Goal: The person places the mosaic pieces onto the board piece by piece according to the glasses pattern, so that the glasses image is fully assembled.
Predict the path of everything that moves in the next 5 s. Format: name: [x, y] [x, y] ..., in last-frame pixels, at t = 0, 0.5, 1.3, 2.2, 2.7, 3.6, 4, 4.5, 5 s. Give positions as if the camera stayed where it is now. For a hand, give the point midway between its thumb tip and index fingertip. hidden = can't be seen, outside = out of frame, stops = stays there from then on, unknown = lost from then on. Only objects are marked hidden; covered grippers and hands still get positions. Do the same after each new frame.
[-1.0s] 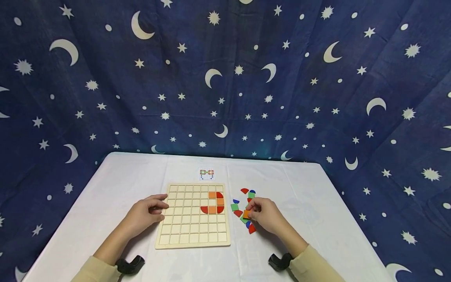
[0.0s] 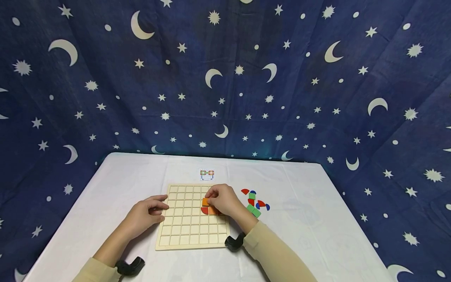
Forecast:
red quarter-circle tile: [239, 214] [239, 214] [239, 214] [239, 214] [239, 213] [219, 200] [208, 196] stops
right hand: [207, 201] [205, 204] [212, 201] [243, 215] [240, 217] [220, 198] [210, 195] [207, 194] [206, 197]

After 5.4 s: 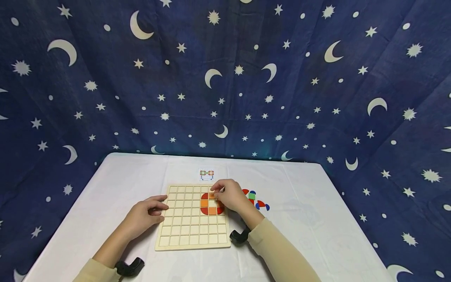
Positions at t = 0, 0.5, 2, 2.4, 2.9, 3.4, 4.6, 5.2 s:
blue semicircle tile: [268, 207] hidden [265, 207] [243, 212] [222, 216] [219, 218] stops
right hand: [214, 194] [232, 198] [264, 211] [243, 215] [222, 221] [221, 221] [253, 214] [252, 220]

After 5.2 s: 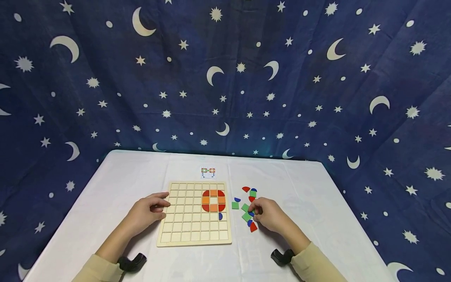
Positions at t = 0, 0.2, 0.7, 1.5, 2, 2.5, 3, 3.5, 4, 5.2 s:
blue semicircle tile: [252, 214] [251, 214] [247, 212] [223, 224] stops
right hand: [253, 218] [252, 218] [247, 217] [224, 229] [225, 228] [243, 216] [252, 220] [250, 225] [248, 227] [246, 230]

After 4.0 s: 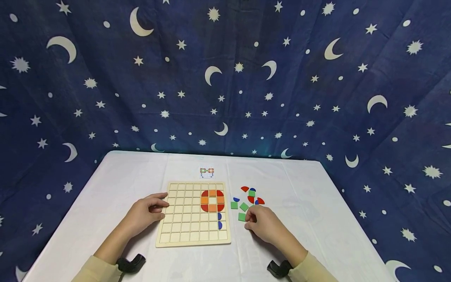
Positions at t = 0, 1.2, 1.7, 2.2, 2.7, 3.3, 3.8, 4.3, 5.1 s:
blue semicircle tile: hidden [244, 227] [241, 227] [230, 227] [216, 232] stops
right hand: [247, 227] [245, 229] [242, 231] [231, 230] [217, 236] stops

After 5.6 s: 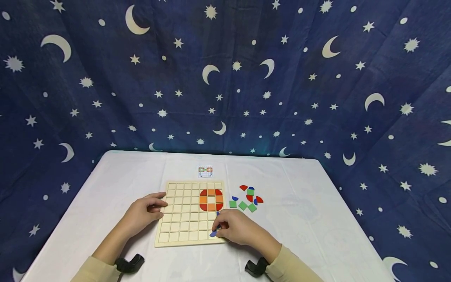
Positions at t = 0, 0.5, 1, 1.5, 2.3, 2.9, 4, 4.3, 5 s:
green square tile: [242, 206] [242, 206] [243, 206] [240, 205] [208, 200] [196, 200] stops
right hand: [216, 236] [243, 214] [244, 211] [242, 207] [211, 202] [199, 202] [198, 201] [207, 199] [239, 216]

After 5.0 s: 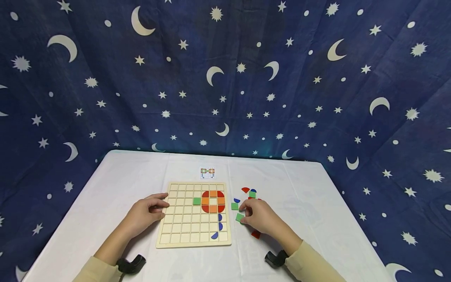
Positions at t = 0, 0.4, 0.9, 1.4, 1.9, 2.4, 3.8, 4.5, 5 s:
green square tile: [240, 218] [235, 218] [234, 220] [233, 212] [203, 203] [189, 198] stops
right hand: [241, 218] [237, 222] [235, 221] [233, 216] [205, 206] [190, 201] [203, 201] [237, 203] [242, 203]

